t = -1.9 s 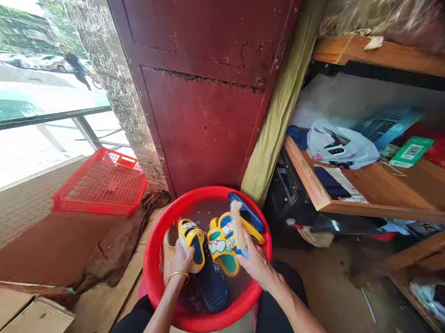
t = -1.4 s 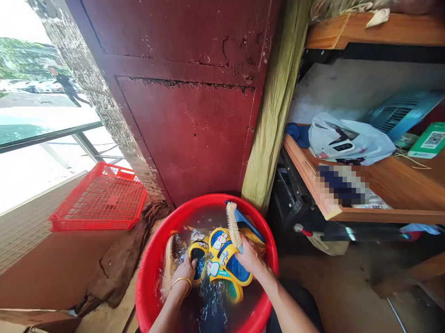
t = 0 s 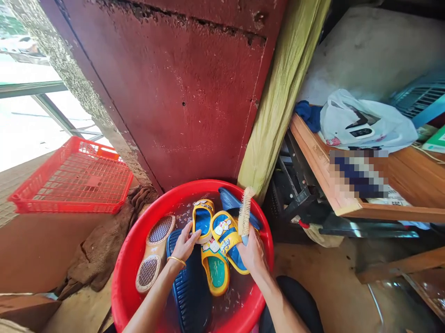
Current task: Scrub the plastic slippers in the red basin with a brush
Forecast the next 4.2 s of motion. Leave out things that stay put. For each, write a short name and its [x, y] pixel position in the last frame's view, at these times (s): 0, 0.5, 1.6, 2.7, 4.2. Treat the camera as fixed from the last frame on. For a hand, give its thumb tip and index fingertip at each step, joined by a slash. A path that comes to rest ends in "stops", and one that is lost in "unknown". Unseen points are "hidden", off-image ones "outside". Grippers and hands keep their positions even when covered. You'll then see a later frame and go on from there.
scrub brush with blue handle: [245, 215] [245, 223] [216, 246] [205, 242] [164, 272]
small yellow slipper with blue insole: [203, 220] [177, 243] stops
beige slipper with brown tread: [155, 253] [156, 252] [166, 251] [168, 245] [186, 261]
left hand: [200, 229]/[197, 222] [165, 239]/[161, 228] [160, 270]/[157, 241] [176, 268]/[168, 247] [176, 302]/[180, 279]
right hand: [242, 243]/[245, 222] [247, 251]/[245, 230] [224, 277]/[218, 252] [217, 276]/[217, 249] [205, 294]/[190, 277]

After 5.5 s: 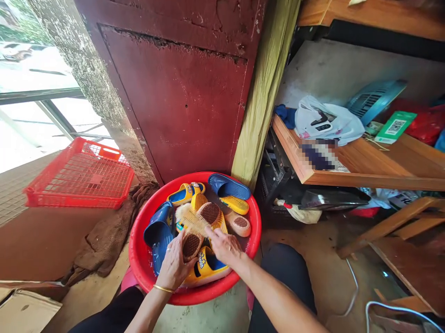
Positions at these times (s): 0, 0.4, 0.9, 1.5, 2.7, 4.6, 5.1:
scrub brush with blue handle: [195, 222] [199, 220] [225, 217] [223, 217] hidden [197, 238] [224, 204]
beige slipper with brown tread: [200, 228] [199, 230] [192, 226] [195, 228] [196, 228] [204, 223] [202, 231]
left hand: [193, 257]/[185, 232] [191, 255]/[180, 230] [188, 249]/[179, 230] [192, 251]/[185, 232] [191, 251]/[186, 232] [197, 247]/[195, 241] [194, 243]/[192, 244]
right hand: [214, 244]/[204, 229] [218, 243]/[207, 230] [235, 237]/[230, 224] [230, 237]/[225, 229] unknown

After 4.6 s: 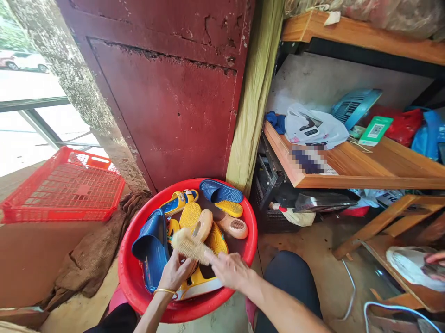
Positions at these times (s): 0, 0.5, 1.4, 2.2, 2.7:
scrub brush with blue handle: [193, 247] [219, 210] [214, 212] [198, 233] [208, 225]
beige slipper with brown tread: [200, 231] [197, 240] [188, 238] [181, 247] [183, 245]
left hand: [192, 257]/[190, 250] [189, 253]/[187, 254] [186, 263]/[185, 260] [184, 260]/[187, 261] [164, 258]/[160, 253]
right hand: [215, 267]/[206, 251] [224, 237]/[223, 219] [222, 235]/[220, 219] [213, 258]/[204, 242] [222, 243]/[221, 224]

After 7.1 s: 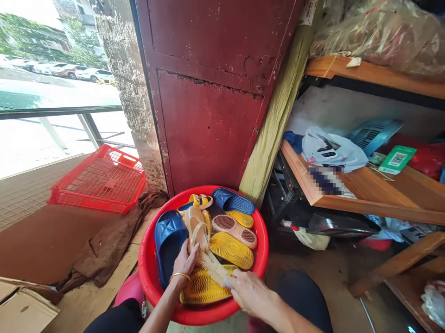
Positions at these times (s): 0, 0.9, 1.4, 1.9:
scrub brush with blue handle: [214, 268] [239, 210] [237, 215] [234, 220]
beige slipper with brown tread: [197, 229] [196, 215] [196, 207] [196, 207]
right hand: [236, 290]/[228, 290] [248, 229]/[243, 225] [246, 236]/[241, 231] [245, 248]/[241, 241]

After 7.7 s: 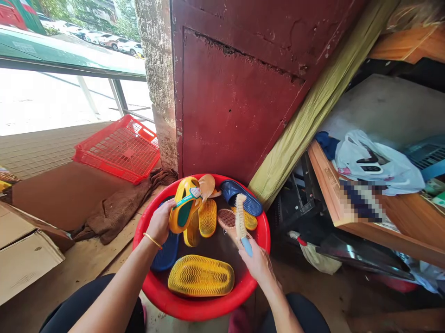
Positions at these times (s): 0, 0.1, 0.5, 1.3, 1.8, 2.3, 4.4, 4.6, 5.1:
scrub brush with blue handle: [241, 222] [239, 218] [217, 231] [258, 213] [265, 220] [228, 215] [243, 224] [249, 230] [243, 253]
yellow slipper with green insole: hidden [182, 214] [189, 234] stops
large yellow slipper with blue insole: [201, 277] [201, 277] [207, 278] [230, 245] [232, 229] [205, 221] [182, 212] [172, 215] [174, 219]
beige slipper with brown tread: [232, 225] [232, 225] [232, 225] [232, 225] [232, 225] [232, 225] [232, 225] [244, 235] [239, 248]
right hand: [242, 252]/[241, 240] [243, 243]/[242, 235] [223, 262]/[222, 257] [246, 246]/[248, 241] [240, 246]/[242, 238] [234, 250]/[238, 229] [247, 252]/[247, 236] [256, 255]/[250, 241] [249, 277]/[246, 285]

